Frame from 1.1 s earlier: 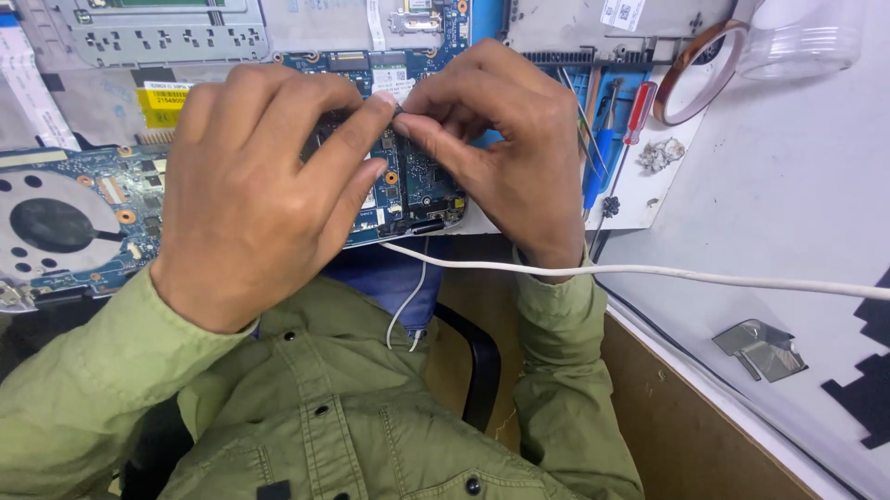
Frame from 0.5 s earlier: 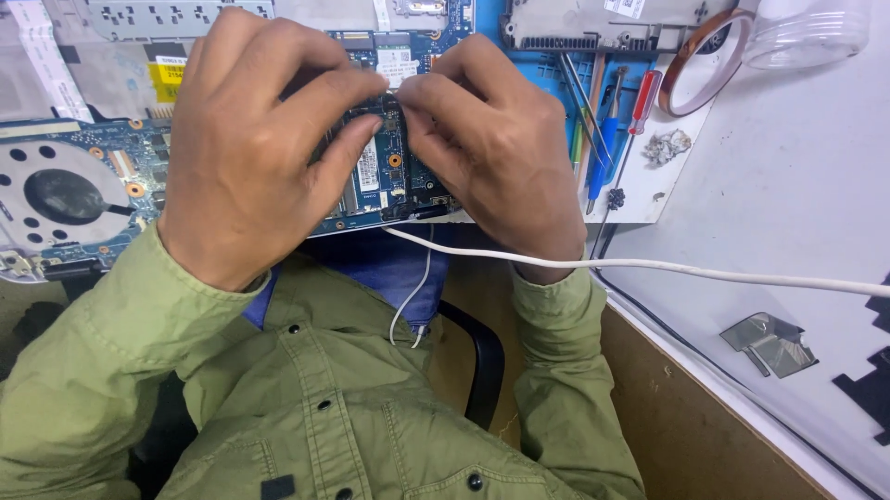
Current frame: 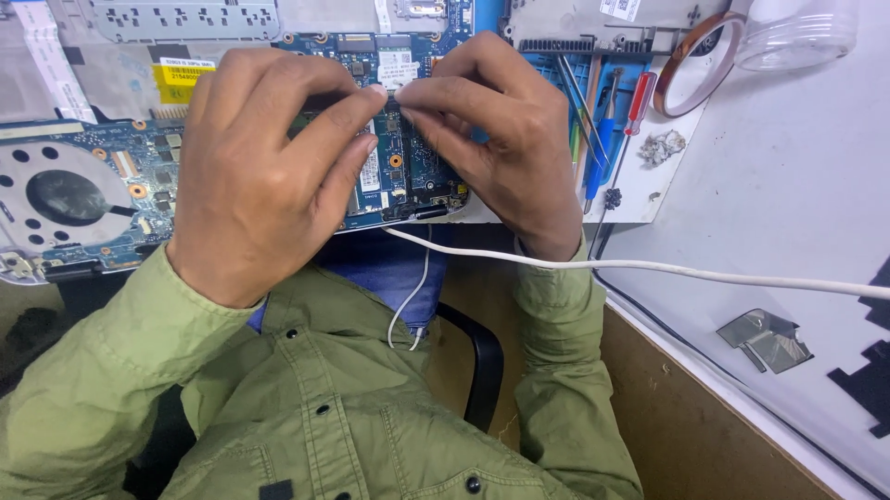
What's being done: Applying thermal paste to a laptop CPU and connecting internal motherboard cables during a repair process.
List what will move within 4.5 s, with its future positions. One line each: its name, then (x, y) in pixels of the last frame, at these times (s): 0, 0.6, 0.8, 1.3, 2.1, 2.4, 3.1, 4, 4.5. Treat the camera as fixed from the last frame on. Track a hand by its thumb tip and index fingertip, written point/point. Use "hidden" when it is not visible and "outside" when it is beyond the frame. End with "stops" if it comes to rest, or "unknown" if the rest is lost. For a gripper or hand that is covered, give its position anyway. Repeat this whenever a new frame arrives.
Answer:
metal tweezers: (584, 112) (584, 112) (584, 112) (584, 112) (584, 112) (584, 112) (574, 96) (523, 163) (550, 168)
left hand: (374, 122)/(369, 91) (383, 79)/(362, 88) (377, 80)/(355, 85) (358, 72)/(349, 90) (380, 85)/(352, 106) (387, 90)/(350, 101) (381, 84)/(364, 87) outside outside
right hand: (402, 106)/(402, 89) (396, 106)/(409, 74) (398, 105)/(402, 83) (406, 105)/(414, 93) (404, 90)/(397, 90) (394, 89)/(399, 78) (557, 95)/(580, 104) (501, 182)/(506, 120) (548, 237)/(493, 154)

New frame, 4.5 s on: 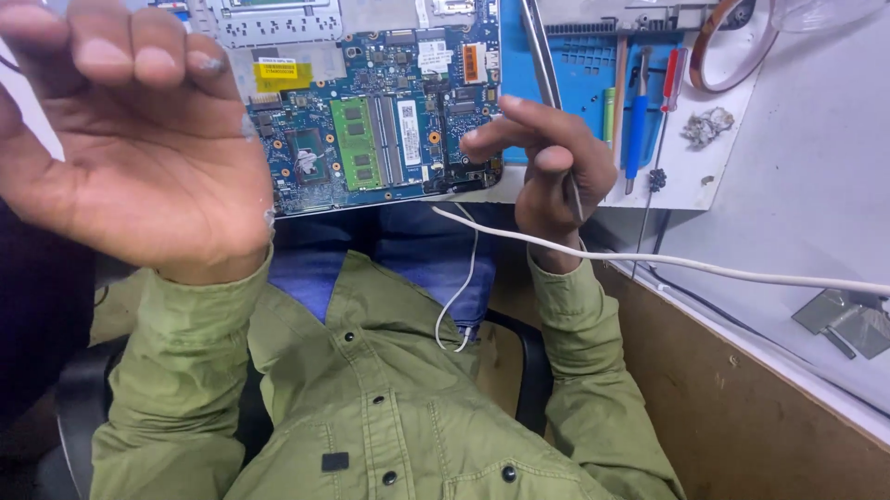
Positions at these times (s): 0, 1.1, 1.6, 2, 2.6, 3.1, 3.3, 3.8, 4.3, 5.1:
metal tweezers: (551, 97) (566, 151) (556, 134) stops
crumpled gray-stained tissue: (708, 126) (708, 126) (711, 125) (639, 162) (345, 212) (319, 247) (320, 240) (334, 175) (352, 193) (364, 224)
right hand: (555, 163)/(508, 103) (509, 174)/(576, 118) (703, 135)/(720, 111) (638, 185)/(673, 176) (339, 237)/(357, 219) (324, 267)/(330, 250) (329, 262)/(335, 240) (340, 235)/(351, 212) (349, 224)/(359, 216) (358, 262)/(364, 242)

